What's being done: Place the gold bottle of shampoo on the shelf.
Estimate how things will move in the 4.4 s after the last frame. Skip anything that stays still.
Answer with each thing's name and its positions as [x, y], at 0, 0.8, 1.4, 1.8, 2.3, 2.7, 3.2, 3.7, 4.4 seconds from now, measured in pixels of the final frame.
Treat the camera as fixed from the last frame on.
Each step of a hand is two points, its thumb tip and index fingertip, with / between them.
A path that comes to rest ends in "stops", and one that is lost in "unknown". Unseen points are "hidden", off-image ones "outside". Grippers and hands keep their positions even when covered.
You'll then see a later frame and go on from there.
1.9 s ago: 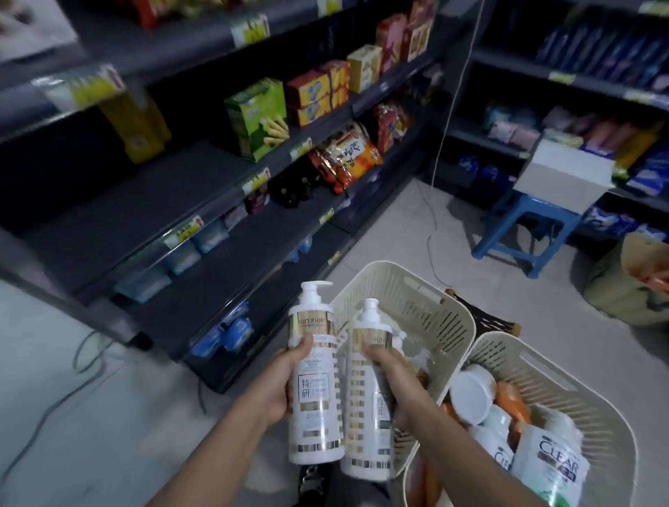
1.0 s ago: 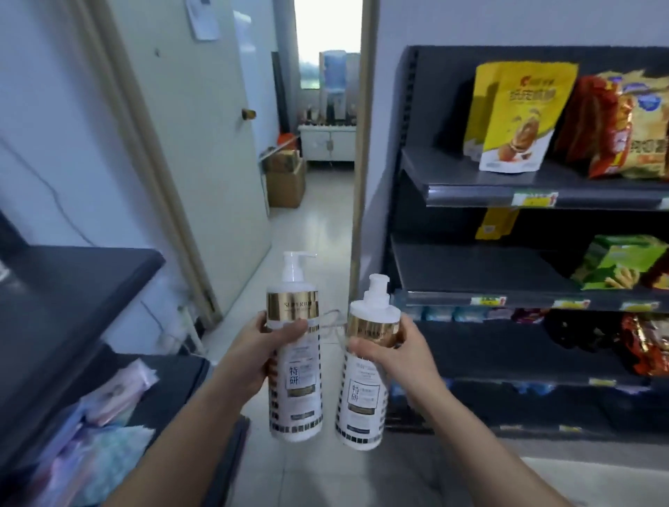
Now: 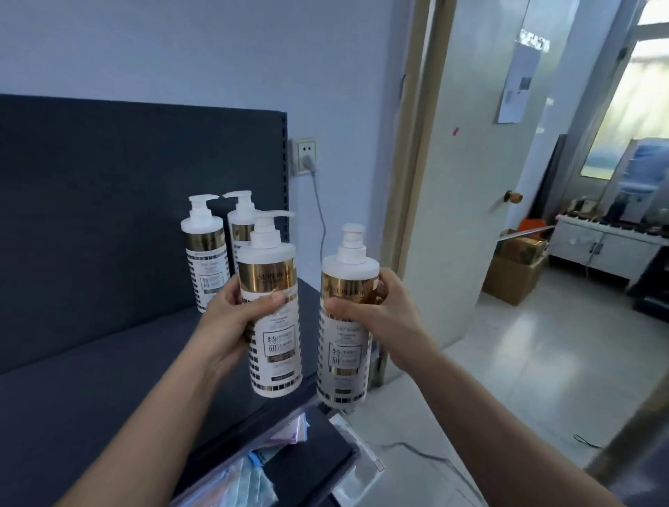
white and gold pump shampoo bottle: [271, 314] [226, 279] [250, 269] [205, 276] [173, 268] stops
white and gold pump shampoo bottle: [346, 327] [289, 270] [293, 250] [267, 262] [251, 258] [254, 257] [260, 255] [261, 258] [261, 261]
left hand: [283, 305]/[276, 275] [245, 277]/[223, 257] [268, 270]/[240, 252] [225, 272]/[190, 258] [185, 264]/[161, 251] [175, 267]/[155, 249] [174, 268]/[149, 250] [173, 262]/[153, 244] [224, 330]/[195, 311]
right hand: [325, 307]/[352, 275] [273, 268]/[289, 242] [281, 252]/[289, 228] [252, 267]/[258, 239] [234, 260]/[241, 235] [238, 258]/[249, 235] [245, 256]/[256, 235] [254, 262]/[262, 234] [304, 319]/[312, 285]

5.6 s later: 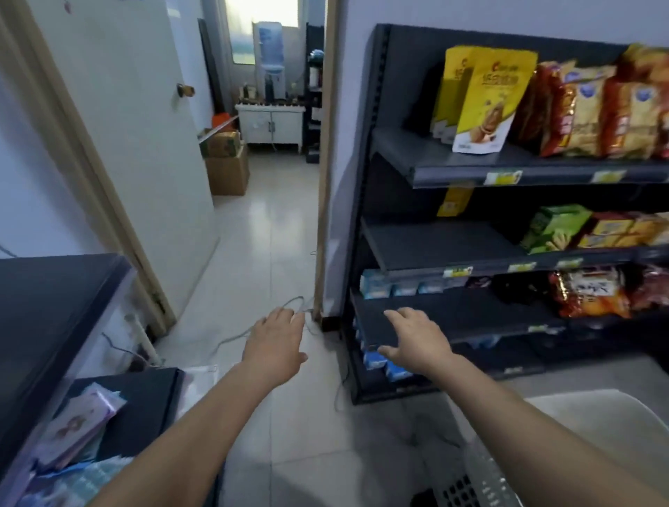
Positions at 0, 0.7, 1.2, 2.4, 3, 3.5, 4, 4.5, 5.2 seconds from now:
white and gold pump shampoo bottle: hidden [515, 462] [515, 462] [510, 484] [513, 480] [515, 478] [519, 485] [538, 455] [445, 379]
white and gold pump shampoo bottle: hidden [549, 504] [549, 504] [549, 504] outside outside [564, 502] [627, 470] [568, 403]
left hand: [310, 347]/[304, 310] [547, 448]/[547, 403] [565, 486]/[566, 461] [575, 473]/[552, 451] [571, 471]/[552, 447] [578, 471]/[558, 445] [583, 472]/[566, 451] [631, 455]/[586, 427] [547, 402]/[490, 363]
right hand: [377, 345]/[386, 310] outside/[637, 474] outside [570, 470]/[597, 506] [558, 474]/[582, 498] [569, 487]/[577, 493] [549, 467]/[567, 488] [610, 456]/[638, 457] [566, 380]/[576, 344]

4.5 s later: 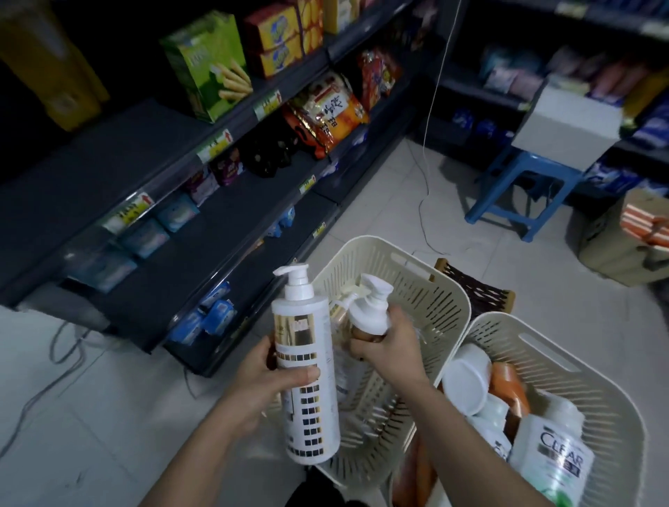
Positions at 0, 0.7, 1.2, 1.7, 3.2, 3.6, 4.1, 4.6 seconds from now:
white and gold pump shampoo bottle: [305, 374] outside hidden hidden hidden hidden hidden hidden
white and gold pump shampoo bottle: [366, 335] outside hidden hidden hidden hidden hidden hidden
left hand: [324, 386]/[307, 341] outside unknown
right hand: [341, 348]/[368, 315] outside/[87, 396] unknown

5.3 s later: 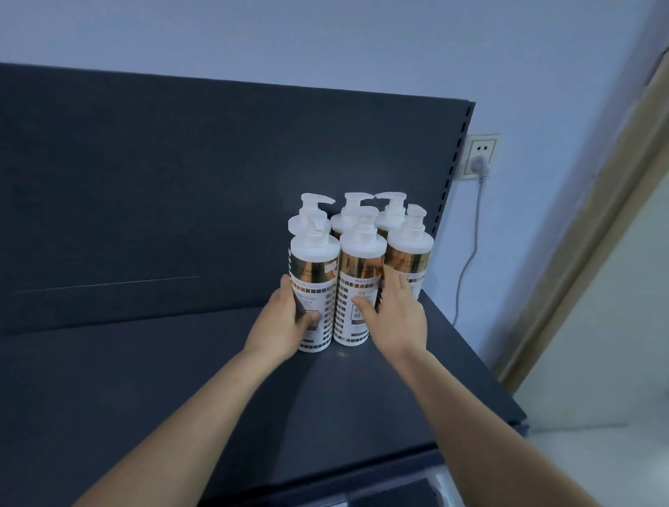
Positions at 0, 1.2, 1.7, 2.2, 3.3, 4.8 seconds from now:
white and gold pump shampoo bottle: [359, 284] [347, 294] stops
left hand: [318, 314]/[306, 283] outside outside unknown
right hand: [355, 293]/[379, 265] outside unknown

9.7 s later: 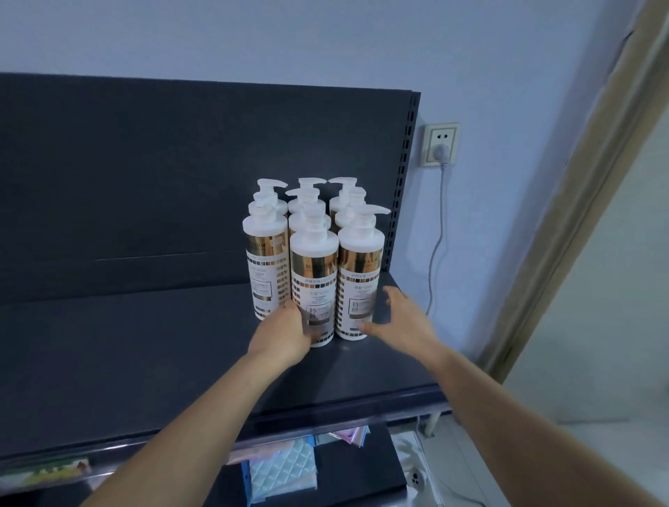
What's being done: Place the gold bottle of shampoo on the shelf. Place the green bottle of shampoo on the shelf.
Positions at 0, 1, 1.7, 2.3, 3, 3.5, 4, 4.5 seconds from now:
left hand: [319, 327]/[305, 310] outside/[444, 503] unknown
right hand: [357, 325]/[385, 284] outside unknown

